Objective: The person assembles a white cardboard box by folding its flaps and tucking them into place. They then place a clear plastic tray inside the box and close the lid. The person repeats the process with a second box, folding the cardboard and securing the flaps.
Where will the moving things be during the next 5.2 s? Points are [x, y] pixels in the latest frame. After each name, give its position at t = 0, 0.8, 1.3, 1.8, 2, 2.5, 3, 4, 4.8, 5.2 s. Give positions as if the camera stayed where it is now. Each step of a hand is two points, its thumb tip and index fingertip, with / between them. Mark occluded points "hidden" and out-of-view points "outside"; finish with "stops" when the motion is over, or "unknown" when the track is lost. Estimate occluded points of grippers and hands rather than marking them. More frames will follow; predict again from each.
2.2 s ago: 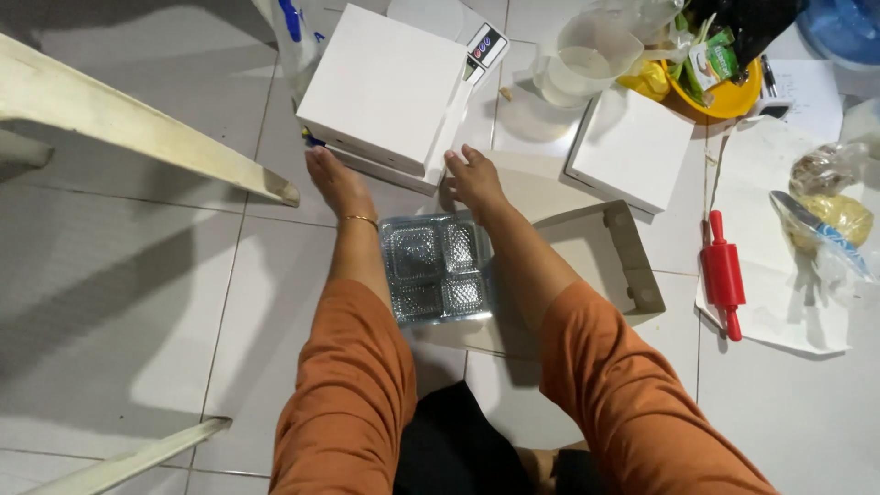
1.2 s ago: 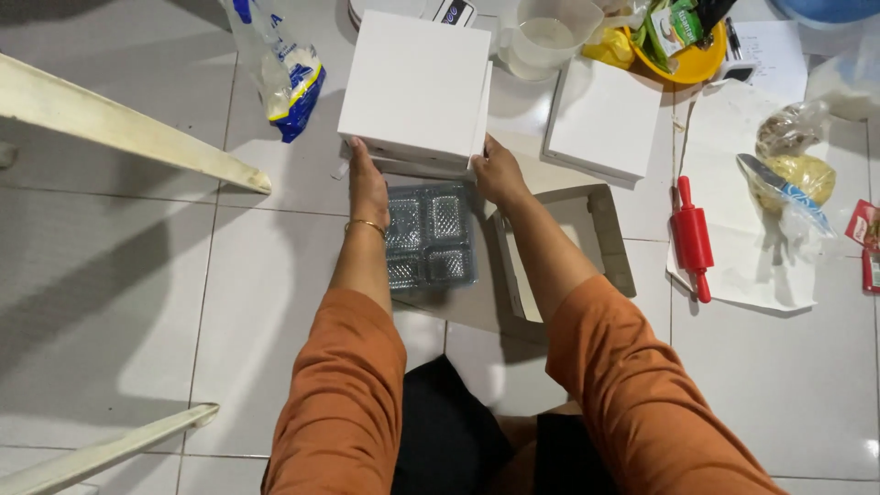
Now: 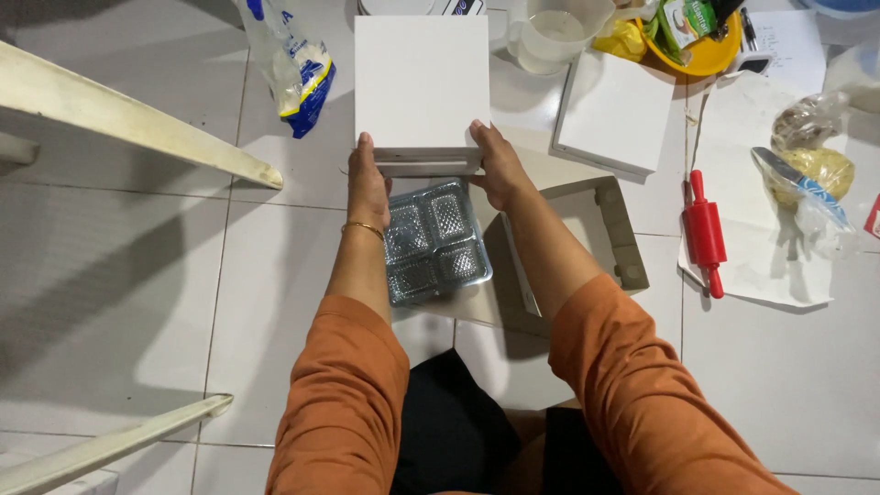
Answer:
stack of white cardboard boxes: [422, 91] [387, 100] stops
stack of clear plastic trays: [429, 242] [424, 238] [431, 250] [432, 260] [433, 259] [434, 270] stops
clear plastic tray: hidden hidden hidden hidden hidden [445, 232] [523, 217] [570, 234] [547, 244] [546, 243]
white cardboard box base: [577, 245] [577, 245] [577, 245] [577, 245] [577, 245] [577, 245] [577, 245] [577, 245] [545, 230] [547, 228]
left hand: [362, 126]/[364, 142] [416, 208]/[415, 199] [433, 296]/[440, 296] [450, 304]/[443, 308] [441, 289]/[442, 289] [408, 277]/[347, 254] [475, 269]/[470, 263] [536, 270]/[525, 269] [521, 276]/[495, 241] [513, 289]/[500, 249]
right hand: [474, 120]/[479, 116] [449, 240]/[447, 229] [473, 304]/[465, 298] [474, 310]/[470, 308] [469, 301]/[464, 293] [501, 263]/[501, 262] [569, 290]/[595, 260] [644, 232]/[645, 211] [589, 242]/[598, 233] [538, 270]/[524, 248]

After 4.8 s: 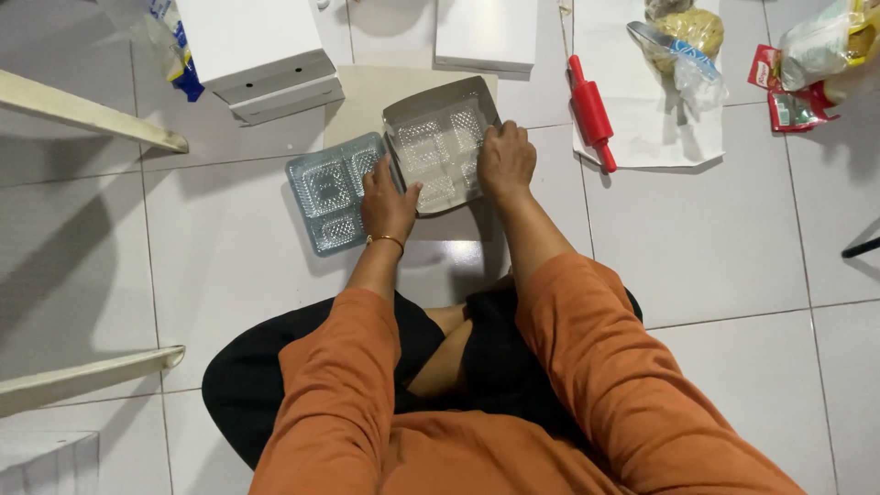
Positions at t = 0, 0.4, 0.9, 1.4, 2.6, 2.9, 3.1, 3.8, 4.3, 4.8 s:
white cardboard box base: [444, 146] [451, 146] [447, 149] [430, 158] [442, 184] [442, 184] [442, 184] [442, 184] [442, 184] [443, 194]
white cardboard box lid: [487, 32] [487, 32] [487, 32] [487, 32] [489, 14] [483, 30] [460, 49] [428, 142] stops
left hand: [418, 187]/[387, 159] [419, 203]/[399, 168] [400, 199]/[394, 174] [391, 190]/[376, 167] [452, 35]/[435, 33] [447, 52]/[429, 51] [418, 99]/[409, 95] [399, 203]/[386, 191] [391, 200]/[391, 203] [381, 190]/[377, 200]
right hand: [487, 149]/[494, 138] [444, 184]/[428, 167] [429, 180]/[420, 170] [447, 85]/[454, 80] [515, 51]/[546, 41] [512, 69]/[546, 58] [497, 94]/[535, 76] [484, 166]/[499, 152] [483, 175]/[491, 180] [474, 181]/[479, 188]

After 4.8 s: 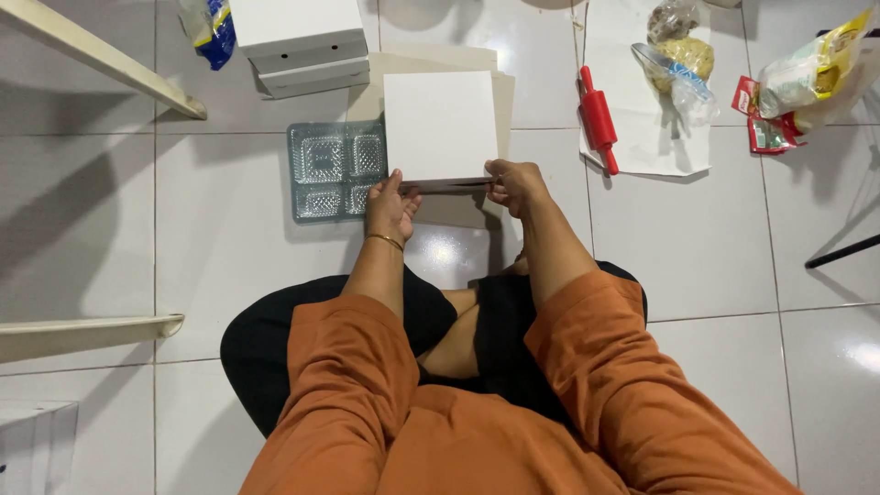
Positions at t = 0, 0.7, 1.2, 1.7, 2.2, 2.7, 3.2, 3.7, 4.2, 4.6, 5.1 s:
white cardboard box base: [445, 186] [435, 180] [434, 182] [438, 186] [442, 183] [444, 181] [444, 180] [445, 177] [403, 130] stops
white cardboard box lid: [440, 127] [438, 117] [441, 118] [439, 120] [444, 120] [442, 112] [442, 111] [444, 110] [446, 109] stops
left hand: [397, 169]/[389, 180] [440, 163]/[443, 178] [453, 168]/[455, 174] [390, 185]/[367, 171] [393, 177]/[382, 166] [396, 176]/[388, 167] [397, 175]/[392, 168] [397, 173]/[392, 167] [408, 177]/[405, 173] [410, 180]/[410, 175] [413, 177]/[413, 172]
right hand: [487, 166]/[490, 175] [479, 160]/[488, 166] [480, 167]/[486, 164] [479, 167]/[489, 166] [484, 170]/[489, 168] [484, 167]/[495, 151] [487, 162]/[493, 149] [484, 159]/[504, 136] [430, 169]/[417, 149] stops

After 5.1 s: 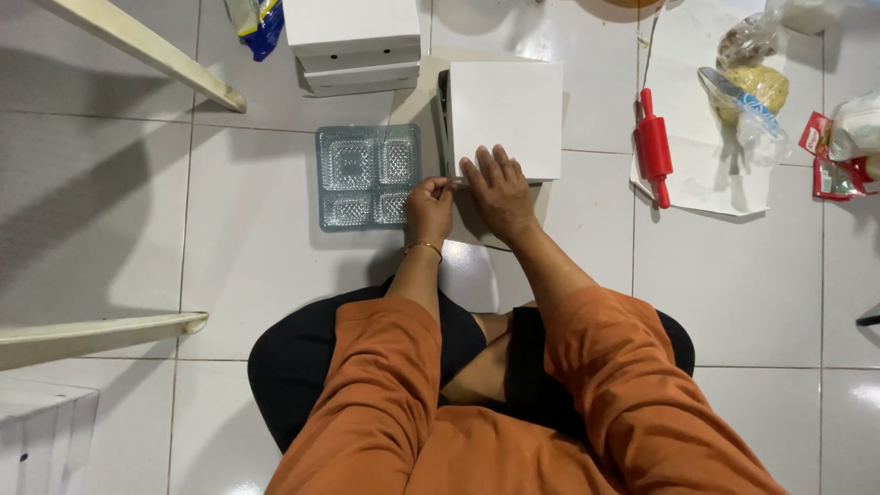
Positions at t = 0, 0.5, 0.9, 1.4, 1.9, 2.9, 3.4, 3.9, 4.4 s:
white cardboard box base: [445, 129] [444, 127] [445, 129] [495, 177] [496, 145] [478, 154] [478, 160] [479, 164] [479, 177]
white cardboard box lid: [506, 121] [503, 121] [501, 120] [502, 117] [497, 141] [475, 143] [478, 153] [480, 160] [478, 171]
left hand: [453, 187]/[453, 182] [452, 187]/[452, 181] [453, 188]/[455, 180] [467, 177]/[446, 167] [441, 172]/[409, 154] [442, 179]/[411, 175] [441, 185]/[414, 161] [442, 186]/[420, 150] [440, 186]/[419, 152]
right hand: [473, 180]/[462, 160] [467, 185]/[456, 165] [472, 179]/[459, 165] [553, 139]/[588, 115] [533, 145]/[593, 106] [522, 174]/[531, 195] [516, 192]/[525, 191] [528, 126]/[540, 114] [528, 148]/[538, 149]

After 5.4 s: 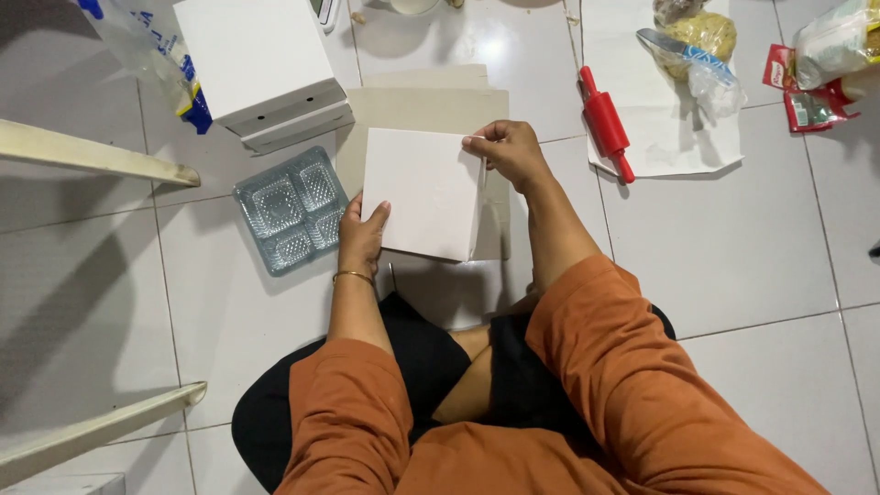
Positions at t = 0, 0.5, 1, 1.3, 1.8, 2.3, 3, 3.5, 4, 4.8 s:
white cardboard box base: [432, 199] [459, 206] [461, 199] [450, 204] [408, 221] [406, 227] [396, 174] [412, 172] [421, 207] [418, 219]
white cardboard box lid: [421, 193] [404, 199] [408, 194] [398, 196] [371, 214] [366, 205] [320, 162] [388, 80] [416, 145] [363, 183]
left hand: [389, 203]/[369, 191] [357, 196]/[362, 196] [367, 195]/[362, 191] [399, 189]/[370, 162] [389, 191]/[346, 141] [372, 182]/[345, 145] [374, 210]/[327, 164] [374, 251]/[326, 175] [396, 275]/[318, 177] [413, 253]/[335, 223]
right hand: [464, 145]/[474, 142] [459, 164]/[458, 135] [468, 131]/[454, 124] [436, 146]/[435, 128] [395, 181]/[389, 143] [383, 199]/[376, 156] [349, 276]/[344, 278] [498, 184]/[552, 46] [501, 194]/[492, 97] [390, 270]/[407, 224]

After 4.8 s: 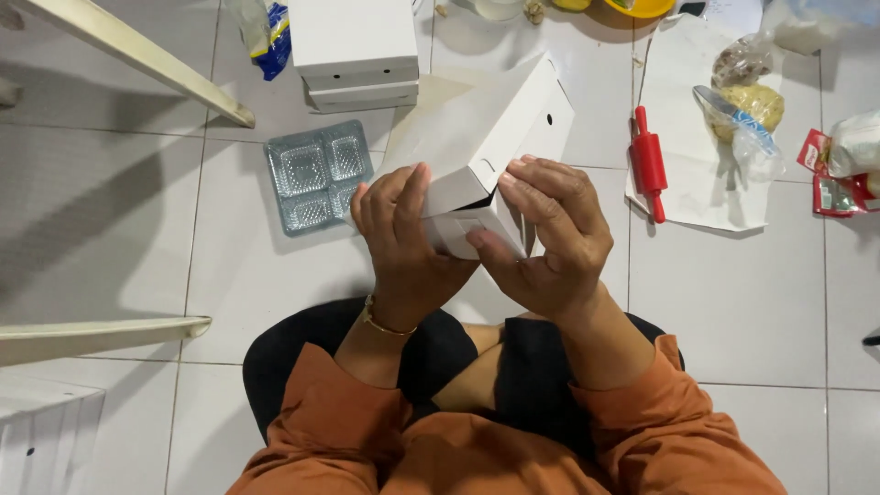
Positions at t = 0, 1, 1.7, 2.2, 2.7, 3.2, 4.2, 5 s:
white cardboard box base: [506, 186] [500, 205] [530, 195] [512, 205] [481, 175] [494, 191] [394, 34] [354, 50]
white cardboard box lid: [465, 140] [463, 144] [522, 147] [494, 163] [485, 102] [487, 129] outside outside
left hand: [483, 221]/[423, 174] [495, 223]/[437, 183] [503, 240]/[436, 172] [481, 241]/[434, 176] [414, 202]/[384, 134] [433, 151]/[413, 134] [308, 8]/[317, 3] [278, 27]/[297, 31]
right hand: [472, 225]/[502, 185] [501, 206]/[517, 198] [498, 234]/[502, 193] [504, 271]/[574, 114] [564, 185]/[578, 104] [454, 206]/[432, 191] outside/[464, 1] [417, 0]/[414, 13]

